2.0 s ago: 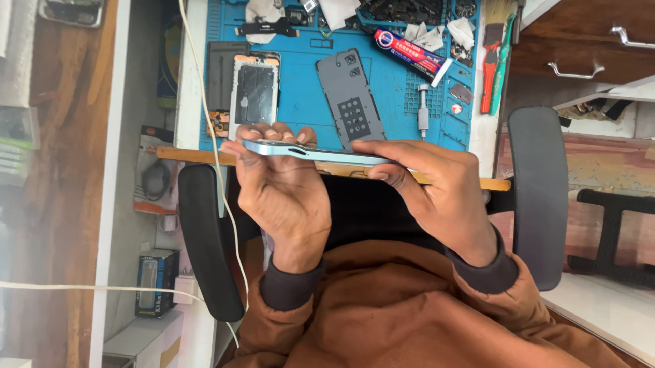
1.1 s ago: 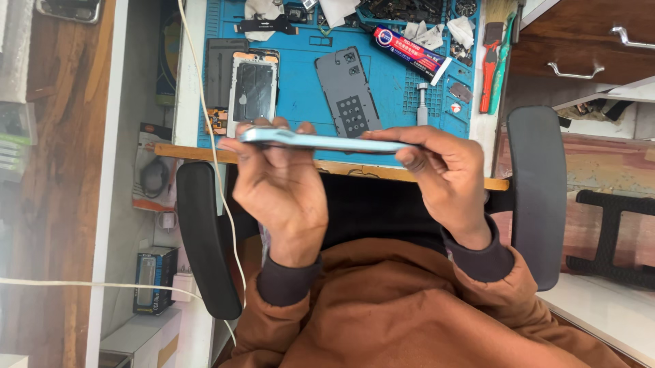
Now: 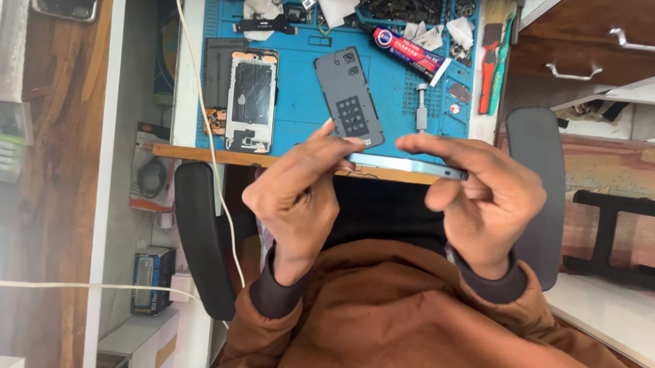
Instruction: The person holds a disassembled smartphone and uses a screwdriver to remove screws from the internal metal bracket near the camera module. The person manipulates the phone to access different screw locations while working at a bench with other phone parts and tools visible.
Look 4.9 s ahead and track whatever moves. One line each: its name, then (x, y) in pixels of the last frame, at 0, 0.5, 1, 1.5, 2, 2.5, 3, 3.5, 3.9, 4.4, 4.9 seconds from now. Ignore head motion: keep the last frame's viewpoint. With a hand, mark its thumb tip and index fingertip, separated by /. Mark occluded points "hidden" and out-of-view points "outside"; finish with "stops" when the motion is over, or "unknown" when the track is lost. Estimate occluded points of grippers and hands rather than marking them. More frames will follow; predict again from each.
light blue smartphone with exposed battery: (394, 165) (397, 156) (391, 146) (378, 142) (365, 134) (376, 175) (431, 155) (343, 137) (285, 99) (290, 106) (292, 107)
silver precision screwdriver: (421, 111) (421, 111) (421, 111) (421, 111) (421, 111) (421, 111) (421, 111) (421, 111) (391, 113) (353, 90) (354, 87)
left hand: (324, 152)/(348, 139) (334, 151)/(344, 137) (348, 154)/(347, 140) (340, 135)/(340, 122) (331, 129)/(345, 109) (285, 139)/(316, 104) (374, 184)/(388, 178) (340, 142)/(352, 108) (258, 83)/(292, 66) (267, 91)/(297, 74) (269, 93)/(298, 77)
right hand: (428, 184)/(429, 143) (445, 174)/(425, 120) (445, 140)/(428, 144) (410, 147)/(388, 139) (401, 148)/(383, 144) (437, 202)/(425, 191) (473, 137)/(456, 131) (405, 90)/(418, 85) (402, 122)/(411, 102) (386, 96)/(402, 43) (386, 87)/(402, 43)

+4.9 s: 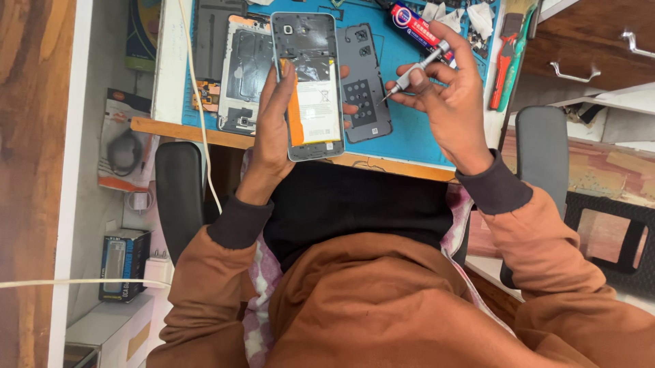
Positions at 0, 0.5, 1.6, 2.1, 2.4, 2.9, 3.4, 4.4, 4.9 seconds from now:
light blue smartphone with exposed battery: (308, 87) (347, 117) (346, 116) (335, 137) (333, 139) (336, 140) stops
silver precision screwdriver: (414, 72) (425, 58) (424, 64) (393, 80) (405, 76) (399, 80) (409, 83) (419, 86) (395, 94)
left hand: (285, 68)/(316, 52) (359, 122)/(366, 86) (355, 115)/(363, 88) (351, 103)/(363, 98) (347, 110)/(330, 54) (362, 114)/(362, 119) (355, 108)/(358, 112) (360, 109)/(351, 68) (356, 110)/(330, 55)
right hand: (413, 73)/(434, 25) (429, 66)/(462, 21) (412, 75)/(470, 21) (391, 91)/(439, 39) (405, 85)/(449, 37) (396, 91)/(448, 42) (398, 94)/(463, 34) (405, 99)/(470, 48) (396, 102)/(433, 63)

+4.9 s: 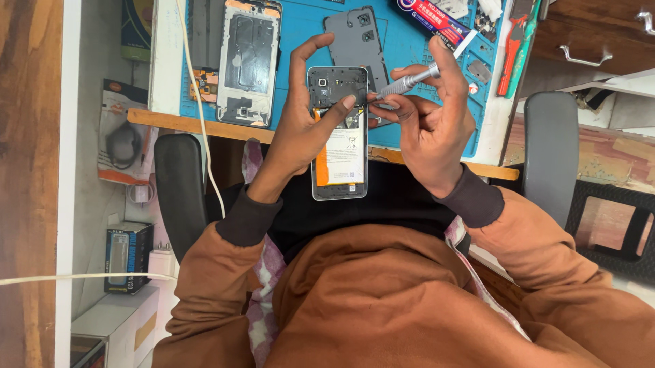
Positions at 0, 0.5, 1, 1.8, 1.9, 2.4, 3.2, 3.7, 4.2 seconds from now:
silver precision screwdriver: (402, 84) (382, 95) (387, 89) (400, 78) (400, 79) (380, 97) stops
left hand: (356, 102)/(328, 45) (356, 97)/(328, 41) (354, 96)/(339, 54) (353, 100)/(333, 52) (352, 100)/(333, 52) (354, 101)/(337, 57) stops
right hand: (398, 94)/(437, 52) (383, 101)/(396, 67) (376, 105)/(407, 53) (391, 91)/(434, 44) (393, 90)/(434, 43) (383, 101)/(381, 82) (390, 100)/(381, 81) (393, 96)/(390, 82) (385, 99)/(385, 82)

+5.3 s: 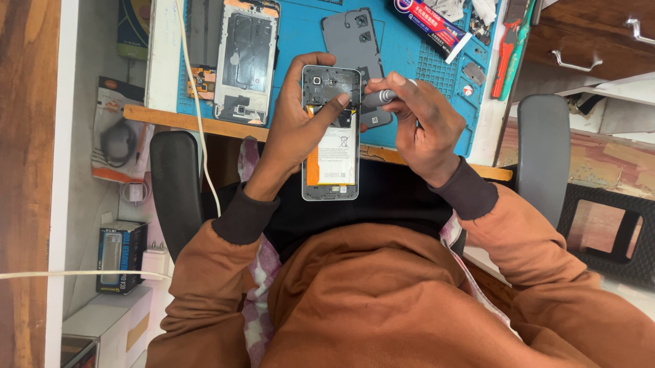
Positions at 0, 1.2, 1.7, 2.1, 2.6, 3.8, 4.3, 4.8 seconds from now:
silver precision screwdriver: (383, 97) (375, 99) (378, 99) (381, 95) (384, 97) (379, 103) (372, 103) (364, 120)
left hand: (348, 100)/(334, 62) (347, 101)/(334, 65) (346, 100)/(331, 65) (350, 100)/(335, 63) (363, 126)/(339, 69) (372, 123)/(336, 68) (368, 119)/(334, 68) (365, 112)/(333, 68)
right hand: (394, 91)/(396, 71) (382, 105)/(381, 83) (393, 93)/(390, 80) (388, 95)/(391, 73) (394, 92)/(394, 74) (388, 96)/(381, 85) (387, 101)/(376, 91) (361, 124)/(345, 124)

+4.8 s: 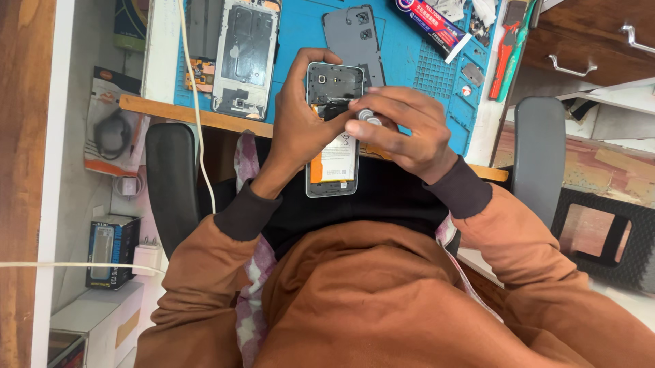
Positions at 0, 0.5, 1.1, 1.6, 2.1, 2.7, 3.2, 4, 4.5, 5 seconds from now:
light blue smartphone with exposed battery: (334, 130) (334, 130) (333, 131) (332, 131) (333, 129) (332, 129) (332, 128) (332, 132) (331, 128) (321, 119)
silver precision screwdriver: (366, 118) (377, 101) (380, 100) (362, 103) (372, 101) (374, 95) (377, 96) (383, 94) (451, 50) (414, 65)
left hand: (367, 110)/(336, 64) (367, 114)/(337, 64) (365, 117)/(340, 67) (367, 115)/(338, 65) (363, 112)/(339, 63) (361, 112)/(336, 63) (363, 111)/(339, 64) (364, 117)/(342, 66) (350, 85)/(335, 54) (345, 85)/(323, 45)
right hand: (364, 121)/(348, 120) (385, 101)/(375, 98) (385, 97)/(385, 89) (384, 104)/(364, 102) (381, 96)/(369, 88) (379, 99)/(373, 74) (380, 100)/(380, 81) (384, 96)/(388, 60) (425, 68)/(492, 16) (399, 81)/(434, 30)

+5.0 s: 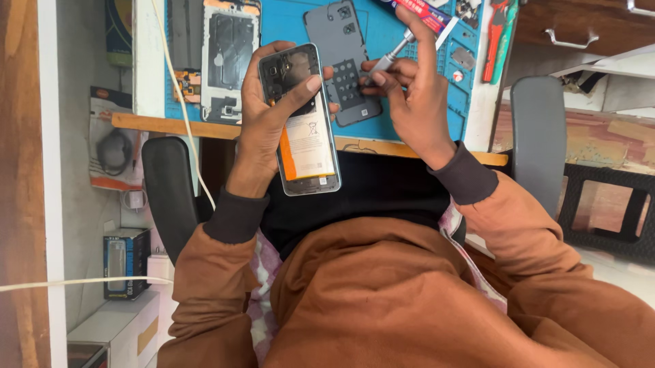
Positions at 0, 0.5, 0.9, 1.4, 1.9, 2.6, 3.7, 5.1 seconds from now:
light blue smartphone with exposed battery: (300, 120) (303, 113) (323, 141) (317, 143) stops
silver precision screwdriver: (390, 57) (387, 59) (397, 53) (369, 78) (370, 80) (370, 85) (353, 108) (346, 105)
left hand: (318, 84)/(295, 46) (305, 83)/(290, 44) (318, 92)/(347, 67) (271, 64)/(342, 77) (277, 63)/(342, 77) stops
right hand: (377, 74)/(405, 20) (377, 70)/(410, 17) (396, 67)/(428, 12) (357, 92)/(401, 27) (358, 94)/(399, 33) (355, 98)/(398, 41) (363, 108)/(357, 87) (355, 103)/(339, 86)

